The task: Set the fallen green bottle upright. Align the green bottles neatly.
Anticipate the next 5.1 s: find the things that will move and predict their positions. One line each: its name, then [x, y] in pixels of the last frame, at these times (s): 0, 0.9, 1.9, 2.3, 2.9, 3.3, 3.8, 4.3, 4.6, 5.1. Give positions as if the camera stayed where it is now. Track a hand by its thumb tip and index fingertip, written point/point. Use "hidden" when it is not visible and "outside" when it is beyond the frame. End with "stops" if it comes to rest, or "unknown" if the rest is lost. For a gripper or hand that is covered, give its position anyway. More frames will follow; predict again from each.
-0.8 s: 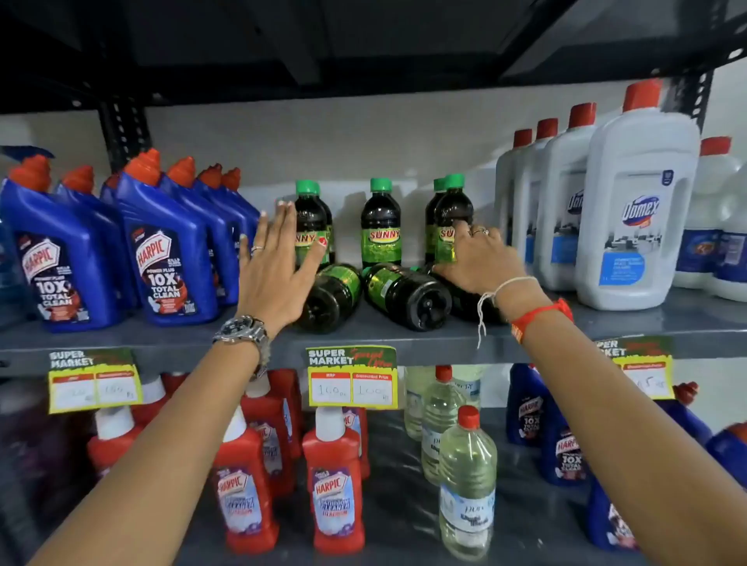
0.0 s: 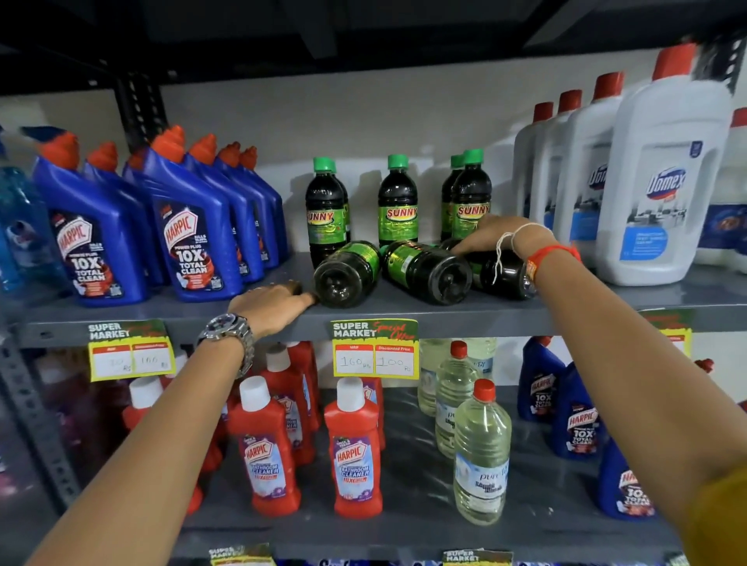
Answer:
dark Sunny bottle with green cap: [495, 268] [499, 218] stops
dark Sunny bottle with green cap: [425, 271] [425, 271] [425, 271] [425, 271] [425, 271] [422, 273] [415, 205] [414, 223] stops
left hand: [317, 292]/[302, 302] [302, 296]/[312, 286] [305, 290]/[306, 285] [302, 291]/[309, 287] [305, 297]/[314, 286] [304, 294]/[311, 290] [308, 289]/[307, 289] stops
right hand: [446, 255]/[471, 245] [457, 235]/[531, 194] [494, 257]/[521, 229] [469, 252]/[528, 221] [422, 205]/[446, 161] [388, 279]/[412, 254] [391, 214]/[434, 167] [381, 243]/[441, 193] [394, 241]/[438, 208] [389, 255]/[448, 209]

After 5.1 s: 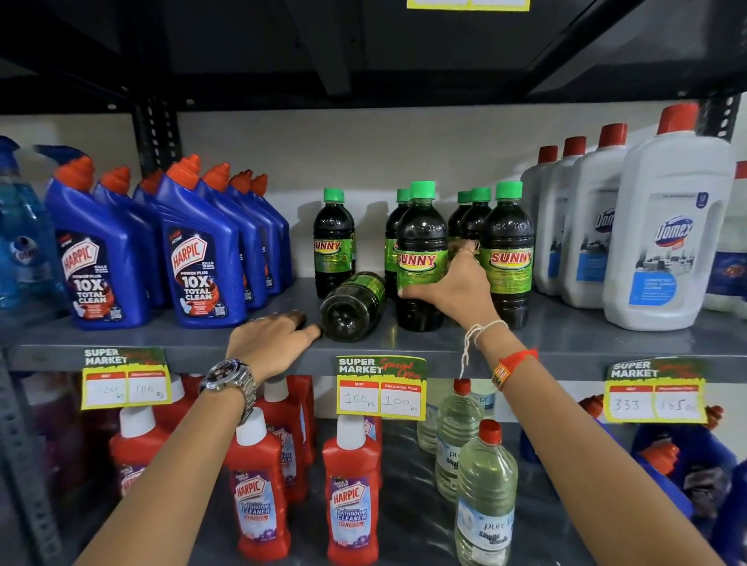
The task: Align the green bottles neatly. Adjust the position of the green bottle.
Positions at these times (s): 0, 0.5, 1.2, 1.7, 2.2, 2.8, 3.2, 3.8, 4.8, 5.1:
dark Sunny bottle with green cap: [354, 306] [354, 306] [344, 305] [354, 308] [338, 235] [333, 257] stops
left hand: [313, 323]/[308, 318] [312, 323]/[307, 323] [306, 334]/[293, 324] [302, 334]/[287, 341] [304, 334]/[292, 322] [303, 334]/[288, 331] [304, 335]/[292, 326] [304, 335]/[293, 322] [340, 310]/[318, 276] [339, 311]/[324, 283]
right hand: [397, 290]/[456, 246] [406, 288]/[450, 248] [309, 288]/[338, 281] [319, 304]/[341, 295] [315, 238]/[352, 190] [306, 286]/[374, 228] [304, 277]/[340, 252] [302, 284]/[352, 250] [405, 314]/[442, 271] [401, 310]/[435, 274]

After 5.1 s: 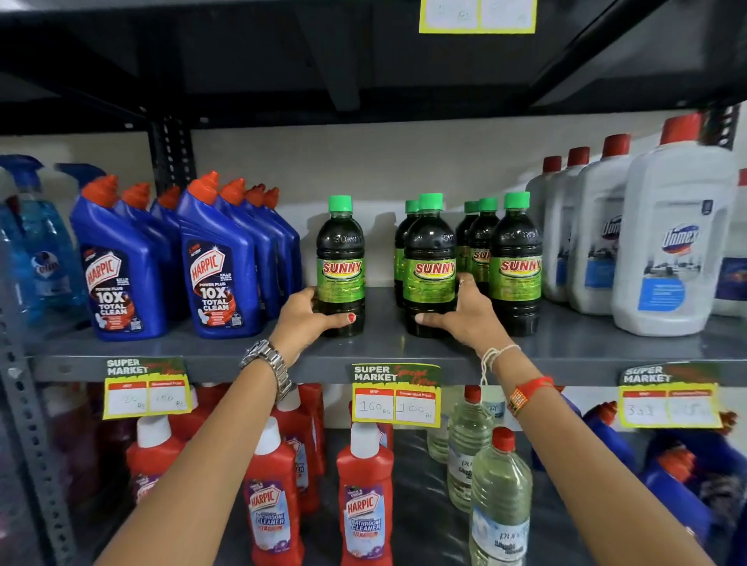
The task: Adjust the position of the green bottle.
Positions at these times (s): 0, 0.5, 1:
left hand: [353, 320]/[337, 292] [354, 319]/[333, 291] [344, 336]/[294, 299]
right hand: [414, 318]/[445, 282] [408, 315]/[443, 280] [508, 288]/[545, 266]

